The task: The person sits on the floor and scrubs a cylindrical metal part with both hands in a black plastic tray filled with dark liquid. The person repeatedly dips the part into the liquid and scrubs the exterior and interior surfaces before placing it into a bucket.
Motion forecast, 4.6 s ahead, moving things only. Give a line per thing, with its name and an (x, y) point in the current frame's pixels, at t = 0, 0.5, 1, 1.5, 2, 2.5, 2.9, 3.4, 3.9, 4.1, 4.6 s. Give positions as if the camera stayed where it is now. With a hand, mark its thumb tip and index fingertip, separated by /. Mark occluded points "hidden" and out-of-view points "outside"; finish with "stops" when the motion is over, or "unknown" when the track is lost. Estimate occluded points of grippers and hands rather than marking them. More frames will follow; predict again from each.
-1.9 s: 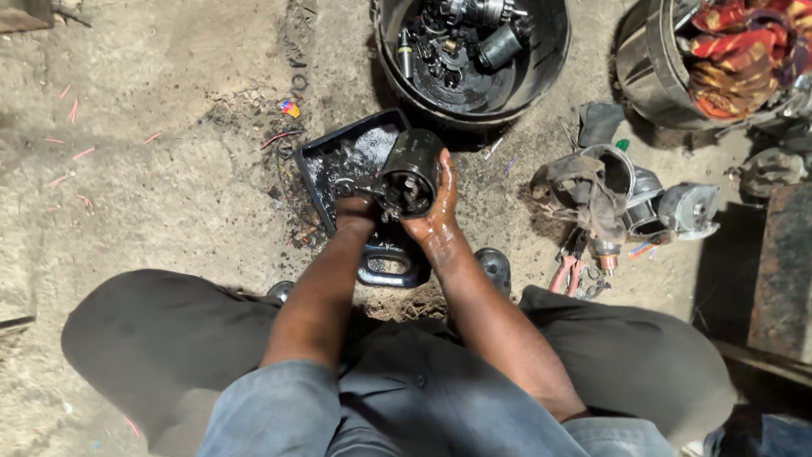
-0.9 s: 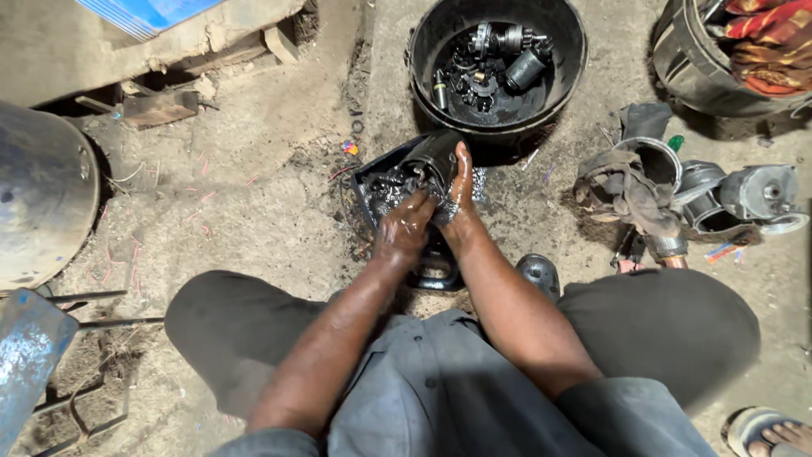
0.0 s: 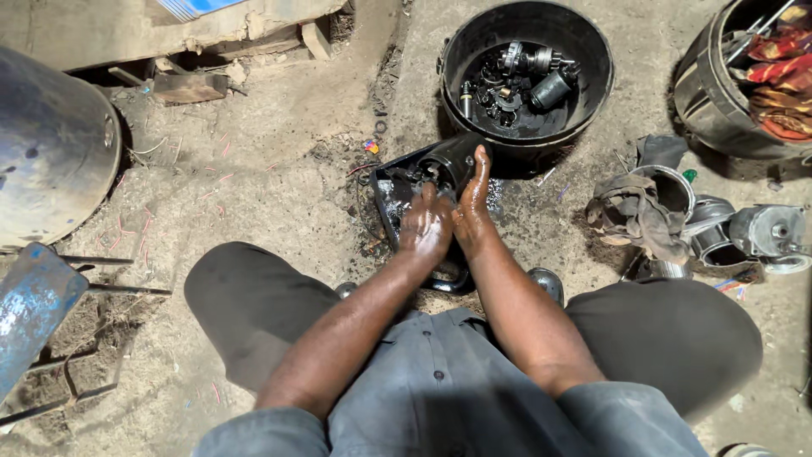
black cylindrical metal housing: (450, 165) (452, 157) (449, 160) (441, 162) (448, 161) (449, 165) (457, 163) (465, 160) (461, 159) (464, 155) (455, 162)
small grey scrubbing pad: hidden hidden hidden (431, 203) (401, 170) (394, 158) (403, 167) (382, 179) (391, 181) hidden hidden
left hand: (441, 217)/(441, 207) (432, 212)/(441, 202) (413, 202)/(429, 183) (416, 210)/(431, 189) (407, 183)/(406, 155) (406, 154)/(413, 160) (418, 173)/(412, 167) (395, 179)/(394, 162) (411, 180)/(407, 174) (398, 181)/(400, 189) (400, 162)/(401, 155)
right hand: (485, 147)/(454, 147) (485, 144)/(455, 141) (480, 140)/(449, 137) (472, 141)/(444, 139) (483, 138)/(451, 135) (488, 142)/(459, 136) (493, 142)/(461, 138) (499, 139)/(468, 130) (498, 139)/(465, 131) (501, 137)/(467, 127) (487, 132)/(449, 132)

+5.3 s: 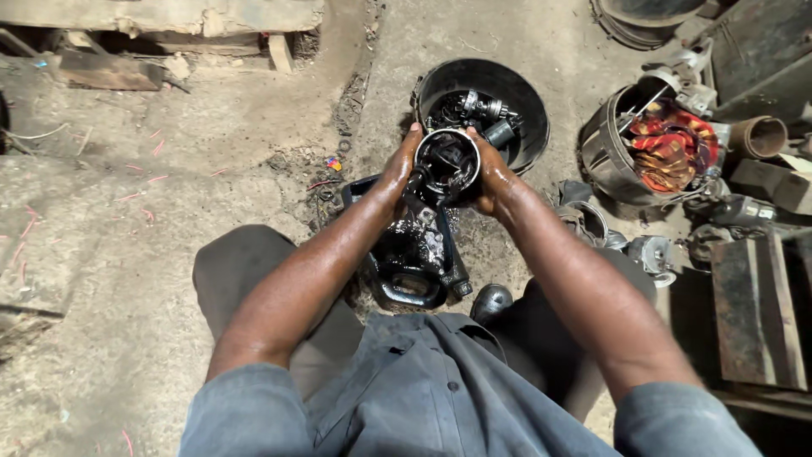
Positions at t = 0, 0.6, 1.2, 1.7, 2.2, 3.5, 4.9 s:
black cylindrical metal housing: (447, 165) (443, 167) (442, 169) (435, 172) (437, 175) (436, 176) (438, 193)
left hand: (415, 128)/(444, 142) (413, 139)/(427, 163) (413, 140)/(438, 166) (410, 144)/(434, 166) (411, 148)/(435, 168) (408, 150)/(430, 171) (414, 155)/(424, 169)
right hand: (471, 129)/(436, 148) (469, 150)/(439, 163) (480, 151)/(441, 162) (481, 152)/(444, 168) (478, 156)/(442, 174) (476, 158)/(443, 176) (473, 163)/(443, 165)

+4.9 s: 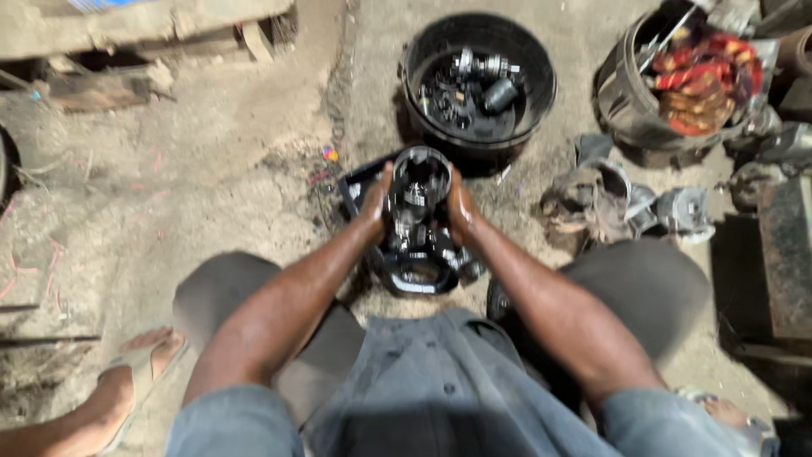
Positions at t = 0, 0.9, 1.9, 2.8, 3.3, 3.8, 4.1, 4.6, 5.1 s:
black cylindrical metal housing: (420, 183) (423, 166) (425, 157) (434, 180) (437, 163) (429, 156) (436, 174) (448, 134) (481, 107)
left hand: (388, 147)/(404, 157) (391, 144)/(403, 142) (383, 135)/(398, 140) (400, 143)/(415, 148) (397, 139)/(428, 151) (392, 137)/(427, 142) (401, 149)/(421, 157) (417, 144)/(403, 132) (348, 164)/(336, 158)
right hand: (449, 148)/(421, 152) (456, 136)/(427, 144) (459, 129)/(428, 134) (466, 130)/(439, 137) (475, 134)/(440, 141) (471, 123)/(438, 137) (437, 170)/(436, 163) (474, 131)/(471, 124) (492, 105)/(494, 100)

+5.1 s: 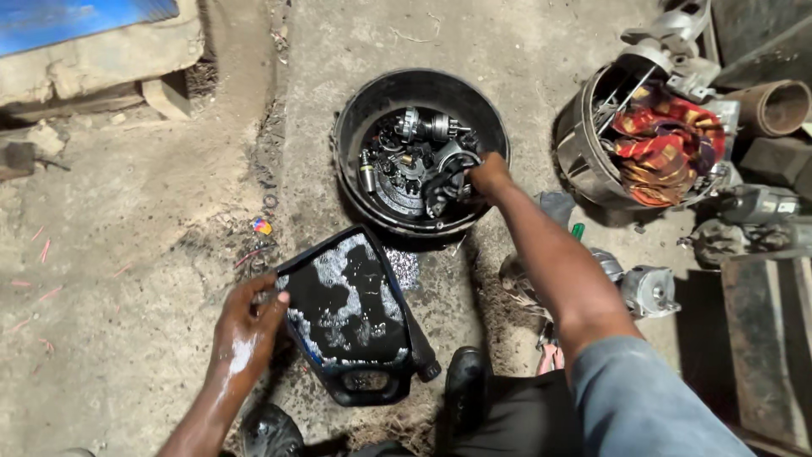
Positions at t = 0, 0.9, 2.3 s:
left hand: (285, 297)/(271, 279) (291, 312)/(278, 294) (234, 299)/(237, 295)
right hand: (466, 175)/(469, 167) (466, 174)/(472, 168) (661, 269)/(680, 249)

